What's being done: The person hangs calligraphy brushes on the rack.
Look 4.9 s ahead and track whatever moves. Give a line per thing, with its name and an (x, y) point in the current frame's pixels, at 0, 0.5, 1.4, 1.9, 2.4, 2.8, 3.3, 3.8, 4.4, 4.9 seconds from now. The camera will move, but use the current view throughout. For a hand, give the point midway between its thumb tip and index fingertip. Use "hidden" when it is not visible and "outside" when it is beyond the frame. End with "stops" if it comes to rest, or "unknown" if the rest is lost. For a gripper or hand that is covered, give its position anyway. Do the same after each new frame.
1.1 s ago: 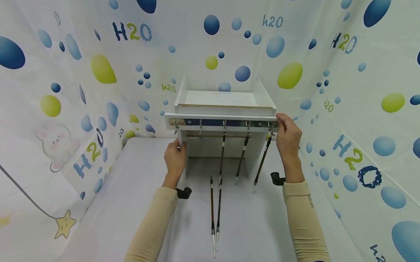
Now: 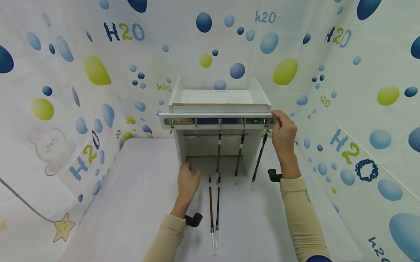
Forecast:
reddish-brown calligraphy brush: (211, 211) (211, 211) (212, 212) (211, 212) (211, 211) (208, 208) (205, 202) (203, 191) (199, 178) (198, 176)
left hand: (190, 167) (202, 186) (206, 193) (205, 194) (205, 194) (203, 187) (202, 180) (201, 170) (194, 161) (192, 159)

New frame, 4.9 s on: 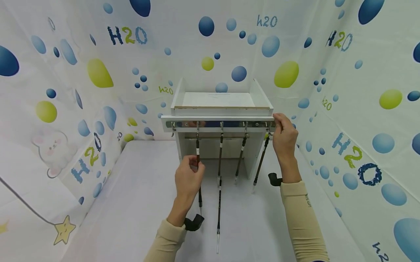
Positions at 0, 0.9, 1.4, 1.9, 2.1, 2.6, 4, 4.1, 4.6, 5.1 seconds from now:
reddish-brown calligraphy brush: (199, 178) (198, 176) (198, 170) (198, 160) stops
left hand: (194, 161) (193, 157) (193, 156) (193, 151) (193, 150) (193, 151) (211, 176) (212, 178) (215, 188) (216, 197)

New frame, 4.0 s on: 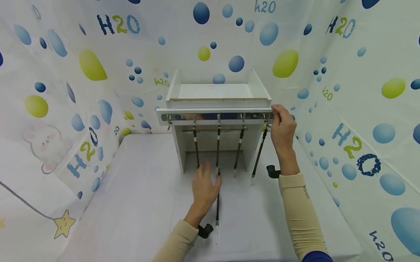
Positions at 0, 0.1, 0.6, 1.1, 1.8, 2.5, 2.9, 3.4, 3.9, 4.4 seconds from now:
dark brown calligraphy brush: (218, 205) (218, 205) (218, 205) (218, 204) (218, 204) (217, 201) (219, 197) (217, 191) (214, 182) (202, 170)
left hand: (209, 169) (210, 172) (213, 181) (214, 190) (213, 191) (215, 192) (217, 188) (218, 179) (214, 171) (199, 160)

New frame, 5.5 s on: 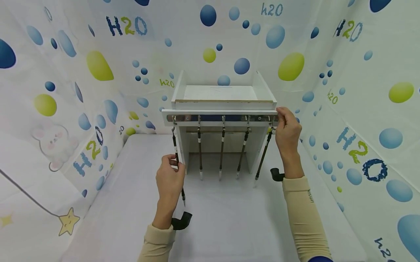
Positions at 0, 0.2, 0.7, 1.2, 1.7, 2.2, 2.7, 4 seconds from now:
dark brown calligraphy brush: (179, 170) (179, 170) (179, 170) (178, 170) (176, 169) (176, 169) (177, 166) (179, 155)
left hand: (172, 160) (172, 160) (172, 159) (172, 158) (171, 157) (170, 157) (172, 154) (174, 149)

